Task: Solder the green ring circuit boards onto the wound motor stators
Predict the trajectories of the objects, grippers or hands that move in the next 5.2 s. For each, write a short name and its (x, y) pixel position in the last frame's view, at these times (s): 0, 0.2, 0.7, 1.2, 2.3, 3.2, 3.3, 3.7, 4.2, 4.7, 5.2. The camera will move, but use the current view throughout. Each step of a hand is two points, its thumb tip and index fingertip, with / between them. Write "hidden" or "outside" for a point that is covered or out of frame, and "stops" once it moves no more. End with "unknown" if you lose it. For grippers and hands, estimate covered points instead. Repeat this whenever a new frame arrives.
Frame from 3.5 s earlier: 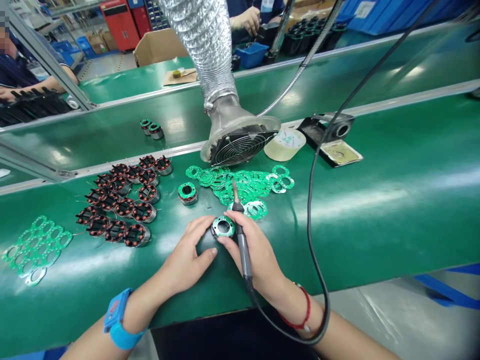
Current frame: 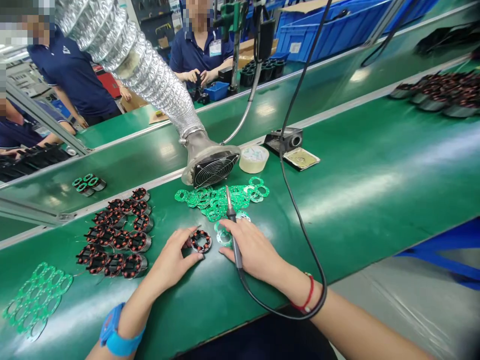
soldering iron: (235, 238) (233, 246) (246, 250) (286, 265) (276, 265) (254, 247) (242, 250) (237, 266) (225, 253) (231, 263) (241, 255)
copper-wound motor stator: (200, 241) (207, 246) (204, 250) (209, 247) (209, 246) (210, 253) (213, 254) (215, 256) (215, 251) (216, 252) (218, 254)
green ring circuit board: (224, 236) (225, 237) (224, 236) (224, 236) (224, 236) (221, 253) (224, 262) (229, 259) (217, 247) (217, 249) (218, 254)
left hand: (200, 251)/(199, 228) (209, 257)/(205, 241) (206, 258)/(211, 234) (215, 254)/(214, 231) (209, 250)/(216, 230) (221, 265)/(215, 241) (220, 263)/(216, 241) (203, 263)/(211, 245) (207, 256)/(212, 238) (210, 258)/(214, 242) (220, 263)/(224, 245)
right hand: (225, 244)/(220, 224) (231, 245)/(215, 233) (236, 242)/(224, 226) (261, 257)/(255, 253) (256, 257)/(249, 245) (231, 243)/(228, 223) (223, 248)/(218, 226) (223, 268)/(219, 241) (218, 250)/(208, 229) (219, 256)/(215, 234) (231, 251)/(223, 231)

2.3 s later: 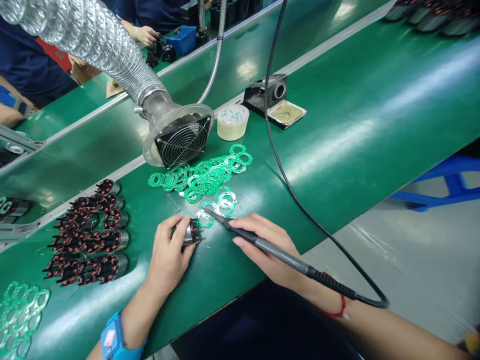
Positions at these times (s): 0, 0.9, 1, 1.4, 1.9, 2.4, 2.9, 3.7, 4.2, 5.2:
soldering iron: (259, 242) (233, 229) (220, 235) (220, 249) (204, 240) (210, 250) (221, 238) (214, 240) (198, 237) (235, 231)
copper-wound motor stator: (189, 232) (194, 236) (199, 236) (202, 238) (202, 232) (203, 234) (204, 238) (202, 231) (201, 227) (202, 233)
green ring circuit board: (205, 217) (201, 239) (205, 248) (212, 241) (198, 232) (199, 234) (200, 239) (197, 233) (192, 230) (196, 232)
left hand: (190, 236)/(192, 215) (203, 251)/(195, 226) (202, 248)/(196, 226) (183, 253)/(190, 231) (188, 244)/(192, 224) (190, 246)/(193, 228) (201, 250)/(204, 230) (201, 251)/(182, 210) (175, 241)/(179, 245) (176, 238)/(178, 243)
right hand: (238, 237)/(229, 226) (207, 229)/(202, 206) (199, 237)/(191, 212) (205, 253)/(197, 226) (196, 237)/(181, 217) (198, 243)/(190, 221) (211, 235)/(199, 216) (202, 243)/(187, 217) (184, 238)/(176, 214) (221, 233)/(208, 225)

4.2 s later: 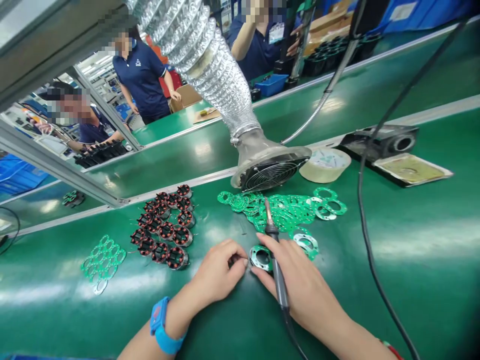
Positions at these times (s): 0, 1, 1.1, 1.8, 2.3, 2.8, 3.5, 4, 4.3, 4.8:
soldering iron: (277, 268) (341, 282) (339, 284) (285, 276) (294, 268) (280, 289) (343, 291) (327, 286) (279, 279) (281, 279)
left hand: (245, 260)/(248, 265) (244, 257)/(245, 263) (243, 257)/(245, 264) (244, 258)/(244, 263) (249, 263)/(250, 270) (246, 253)/(246, 258) (240, 250)/(240, 254) (240, 250)/(241, 254) (240, 250)/(241, 256) (243, 258)/(243, 263)
right hand: (257, 262)/(257, 235) (318, 276)/(299, 261) (311, 277)/(295, 265) (277, 268)/(258, 243) (272, 262)/(267, 234) (266, 280)/(251, 256) (306, 278)/(293, 264) (298, 275)/(287, 258) (266, 271)/(250, 244) (256, 272)/(256, 242)

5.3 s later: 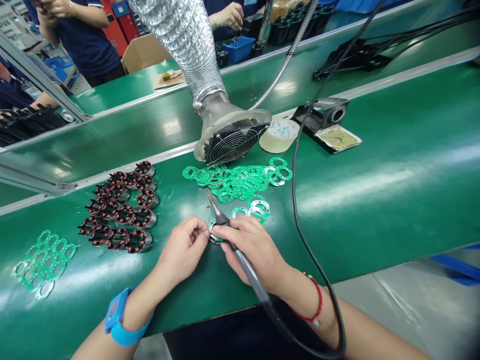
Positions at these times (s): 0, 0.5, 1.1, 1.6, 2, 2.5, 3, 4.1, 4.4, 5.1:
soldering iron: (239, 253) (277, 250) (274, 249) (243, 235) (242, 241) (239, 240) (242, 239) (240, 239) (236, 241) (247, 239)
copper-wound motor stator: (217, 232) (217, 232) (215, 231) (215, 229) (216, 228) (216, 224) (220, 224) (216, 226) (216, 228) (175, 191)
green ring circuit board: (217, 231) (217, 230) (215, 229) (215, 227) (216, 226) (216, 223) (220, 222) (217, 224) (216, 226) (174, 189)
left hand: (207, 231)/(207, 238) (198, 228)/(199, 234) (197, 224)/(199, 229) (196, 223)/(200, 227) (219, 239)/(216, 214) (216, 236)/(208, 204) (213, 242)/(214, 213) (210, 238)/(207, 210) (210, 238)/(211, 214) (162, 203)/(150, 200)
right hand: (226, 243)/(213, 230) (255, 246)/(240, 235) (249, 242)/(238, 234) (223, 233)/(222, 207) (226, 231)/(222, 212) (219, 233)/(218, 211) (223, 230)/(221, 209) (223, 230)/(221, 210) (219, 233)/(217, 214) (229, 231)/(223, 212)

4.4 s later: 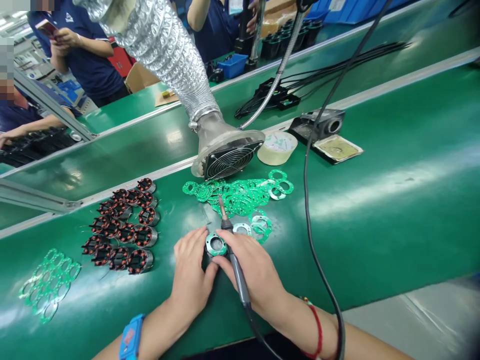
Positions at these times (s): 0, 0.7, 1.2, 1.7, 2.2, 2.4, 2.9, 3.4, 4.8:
soldering iron: (235, 263) (246, 262) (265, 261) (272, 253) (245, 255) (257, 260) (283, 278) (264, 274) (299, 277)
copper-wound motor stator: (217, 246) (176, 208) stops
green ring circuit board: (217, 244) (174, 205) stops
copper-wound motor stator: (149, 216) (146, 222) (200, 253) (224, 264) (218, 264) (206, 252) (209, 248) (212, 257) (212, 242)
green ring circuit board: (242, 231) (242, 231) (242, 231) (241, 234) (229, 245) (232, 244) (235, 242) stops
left hand: (210, 257)/(211, 232) (162, 221)/(151, 218) (203, 261)/(203, 257) (210, 284)/(216, 245) (223, 280)/(224, 250) (208, 263)/(209, 237) (212, 256)/(217, 237) (218, 269)/(206, 230) (212, 249)/(221, 232)
right hand: (219, 253)/(216, 234) (228, 252)/(221, 232) (243, 248)/(237, 232) (254, 241)/(249, 224) (239, 248)/(225, 241) (247, 251)/(232, 240) (261, 262)/(249, 248) (244, 261)/(238, 245) (274, 266)/(265, 259)

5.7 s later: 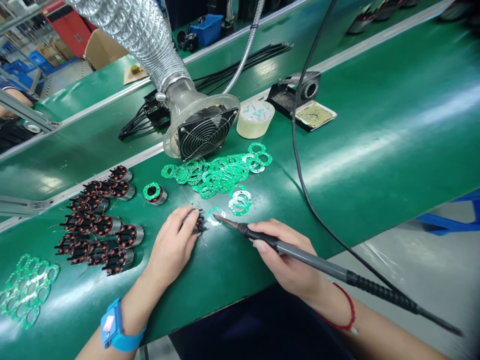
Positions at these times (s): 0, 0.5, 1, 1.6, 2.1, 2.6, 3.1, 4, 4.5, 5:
soldering iron: (279, 246) (252, 235) (233, 245) (210, 230) (219, 238) (230, 240) (232, 241) (218, 234) (216, 255) (249, 242)
copper-wound motor stator: (195, 222) (200, 241) (203, 237) (199, 228) (200, 228) (202, 236) (204, 232) (202, 229) (199, 235) (202, 233)
green ring circuit board: (216, 216) (221, 219) (219, 241) (202, 224) (202, 226) (203, 235) (205, 230) (203, 227) (199, 234) (202, 231)
left hand: (195, 229)/(201, 211) (207, 249)/(196, 219) (207, 252)/(204, 225) (195, 233)/(199, 217) (200, 236)/(199, 215) (205, 242)/(209, 221) (208, 237)/(208, 214) (186, 240)/(190, 233) (191, 231)/(193, 235) (188, 229)/(187, 236)
right hand: (254, 239)/(247, 232) (226, 226)/(224, 205) (216, 247)/(208, 222) (202, 228)/(188, 212) (208, 235)/(195, 214) (217, 233)/(205, 217) (218, 234)/(209, 218) (200, 236)/(196, 213) (204, 250)/(185, 235) (227, 240)/(215, 229)

